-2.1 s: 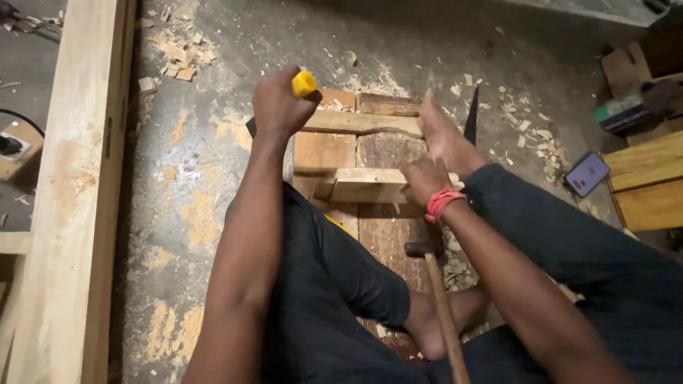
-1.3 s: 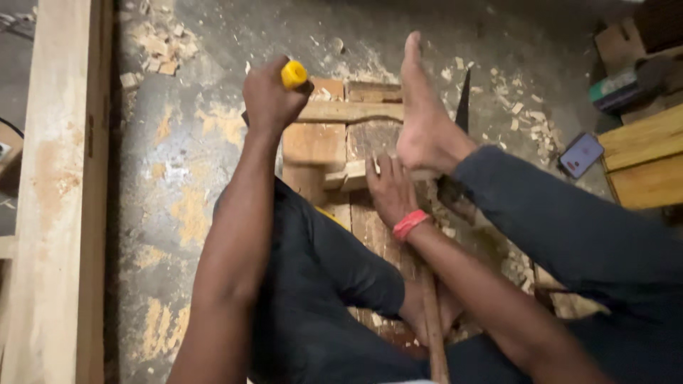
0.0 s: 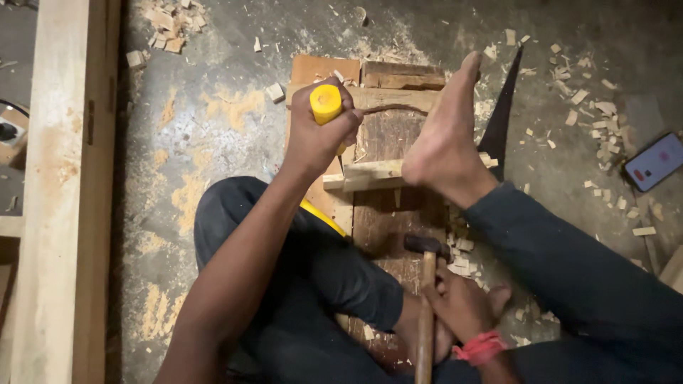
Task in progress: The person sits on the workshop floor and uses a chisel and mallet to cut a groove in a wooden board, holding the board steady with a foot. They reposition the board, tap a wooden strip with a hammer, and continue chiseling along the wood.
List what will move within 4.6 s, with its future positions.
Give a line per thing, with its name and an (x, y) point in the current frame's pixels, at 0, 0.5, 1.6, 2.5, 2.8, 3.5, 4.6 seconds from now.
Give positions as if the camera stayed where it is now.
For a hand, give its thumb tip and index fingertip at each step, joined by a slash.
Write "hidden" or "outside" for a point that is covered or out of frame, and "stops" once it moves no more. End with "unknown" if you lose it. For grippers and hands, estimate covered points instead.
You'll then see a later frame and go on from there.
yellow-handled wide chisel: (328, 109) (327, 107) (326, 104) (337, 111) (335, 113) (327, 108) (342, 114)
left hand: (360, 111)/(346, 114) (357, 111)/(345, 113) (358, 109)/(346, 111) (369, 119)/(354, 121) (367, 122)/(353, 125) (358, 114)/(348, 116) (369, 123)/(357, 123)
right hand: (428, 285)/(437, 269) (422, 274)/(430, 274) (421, 272)/(430, 271) (421, 270)/(428, 273) (420, 270)/(429, 276) (421, 270)/(428, 271) (426, 274)/(431, 260)

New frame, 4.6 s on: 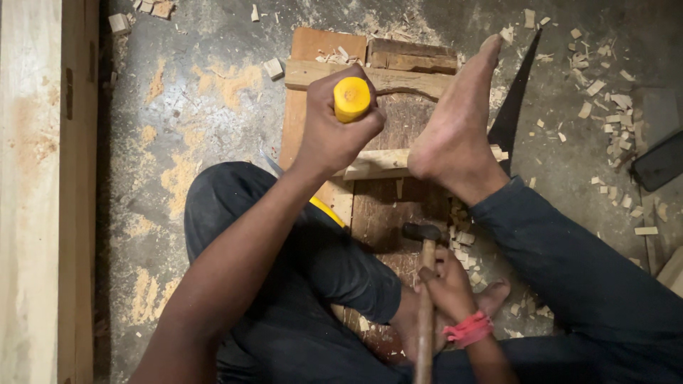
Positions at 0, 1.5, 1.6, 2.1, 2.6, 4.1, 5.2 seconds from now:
yellow-handled wide chisel: (351, 101) (333, 104) (343, 100) (354, 102) (362, 106) (368, 115) (314, 175)
wooden-handled ball-peen hammer: (427, 288) (532, 76) (538, 45) (394, 1) outside (446, 115) (546, 287)
left hand: (380, 113)/(367, 112) (367, 115)/(353, 115) (374, 113)/(362, 112) (382, 116)/(366, 111) (390, 122)/(368, 112) (388, 136)/(383, 108) (356, 185)/(338, 177)
right hand: (425, 266)/(431, 252) (491, 111)/(529, 52) (511, 96)/(549, 34) (424, 114)/(468, 6) (444, 121)/(470, 67) (428, 143)/(450, 125) (506, 288)/(518, 270)

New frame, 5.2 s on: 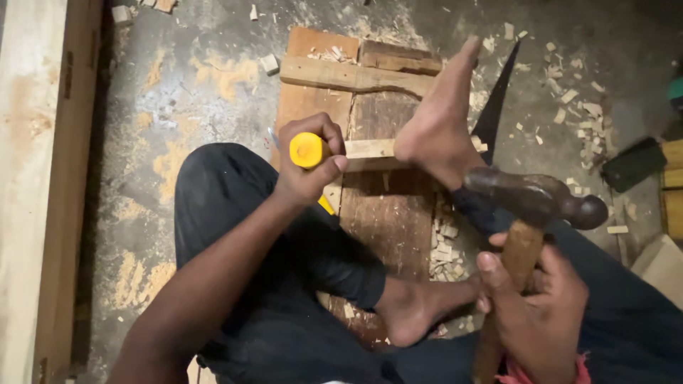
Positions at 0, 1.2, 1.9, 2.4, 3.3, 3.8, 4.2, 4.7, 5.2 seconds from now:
yellow-handled wide chisel: (307, 150) (306, 158) (308, 155) (325, 138) (339, 133) (340, 135) (304, 125) (347, 123) (352, 121)
wooden-handled ball-peen hammer: (520, 256) (494, 280) (490, 279) (503, 208) (385, 143) (392, 146) (497, 163) (478, 162) (486, 260)
left hand: (347, 159)/(330, 154) (346, 166)/(328, 160) (348, 165)/(329, 158) (357, 152)/(343, 145) (368, 141)/(358, 132) (367, 144)/(362, 131) (339, 139)/(325, 133) (375, 139)/(357, 133) (382, 136)/(363, 130)
right hand: (484, 259)/(495, 244) (468, 284)/(475, 266) (466, 281)/(470, 264) (476, 229)/(491, 225) (405, 163)/(414, 135) (404, 167)/(411, 152) (461, 182)/(481, 187) (442, 190)/(460, 176) (448, 132)/(442, 114)

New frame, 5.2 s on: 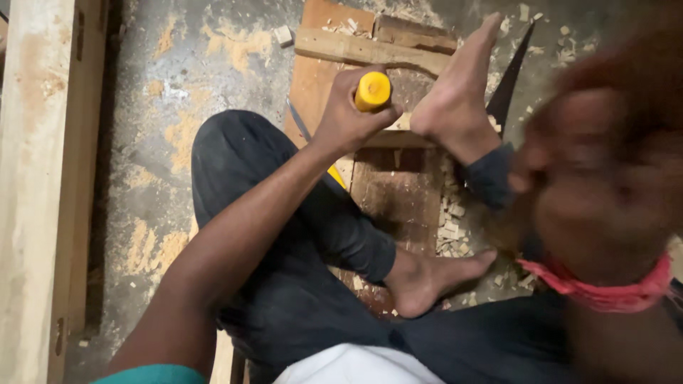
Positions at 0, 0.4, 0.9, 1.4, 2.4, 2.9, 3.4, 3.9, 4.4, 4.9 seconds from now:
yellow-handled wide chisel: (371, 93) (371, 94) (315, 69) (373, 84) (288, 71) (287, 64) (291, 64) (294, 67) (309, 61) (335, 21)
wooden-handled ball-peen hammer: (512, 222) (481, 108) (520, 132) (438, 129) (435, 262) stops
short pale notched wooden board: (399, 132) (399, 132) (399, 132) (399, 132) (407, 126) (420, 127) (433, 132) (447, 132) (449, 113) (426, 112)
left hand: (401, 110)/(382, 103) (397, 110)/(382, 103) (347, 80)/(332, 82) (401, 104)/(389, 94) (322, 69)/(319, 54) (327, 51)/(310, 33) (332, 49)/(316, 31) (335, 61)/(321, 42) (351, 56)/(338, 35) (360, 27)/(346, 7)
right hand: (488, 92)/(481, 76) (451, 140)/(487, 87) (483, 153)/(500, 165) (416, 146)/(412, 121) (407, 143)/(409, 158) (420, 103)/(414, 106) (435, 115)/(430, 116) (444, 116)/(439, 116) (437, 85)/(426, 99) (438, 87)/(428, 111)

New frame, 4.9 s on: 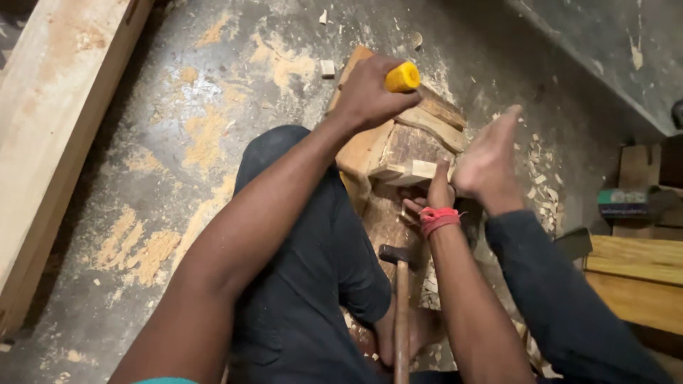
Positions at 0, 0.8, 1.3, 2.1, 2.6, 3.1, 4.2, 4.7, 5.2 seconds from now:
yellow-handled wide chisel: (397, 81) (541, 107) hidden hidden hidden hidden hidden (476, 175) (494, 173)
left hand: (419, 94)/(408, 73) (582, 134)/(567, 40) unknown
right hand: (446, 156)/(425, 172) (462, 118)/(472, 85) (448, 150)/(453, 127) (442, 140)/(448, 120) (449, 136)/(456, 116) (441, 154)/(447, 136) (431, 139)/(440, 127) (444, 170)/(468, 146) (430, 177)/(453, 154)

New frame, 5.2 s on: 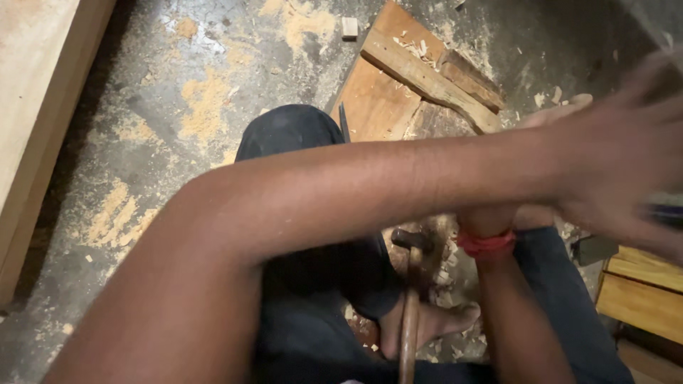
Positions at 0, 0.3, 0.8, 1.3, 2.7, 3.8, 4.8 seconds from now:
yellow-handled wide chisel: (539, 184) (555, 184) (585, 184) hidden (524, 234) (406, 215) (406, 215)
short pale notched wooden board: hidden hidden hidden hidden (452, 165) (502, 141) (434, 140)
left hand: (679, 246)/outside outside outside outside (411, 163)/(409, 148) (461, 155)/(448, 127) (385, 134)/(393, 115)
right hand: (458, 171)/(489, 148) (473, 157)/(506, 138) (521, 150)/(553, 137) (472, 127)/(490, 110) (481, 231)/(493, 219) (482, 135)/(480, 125) (454, 166)/(462, 131)

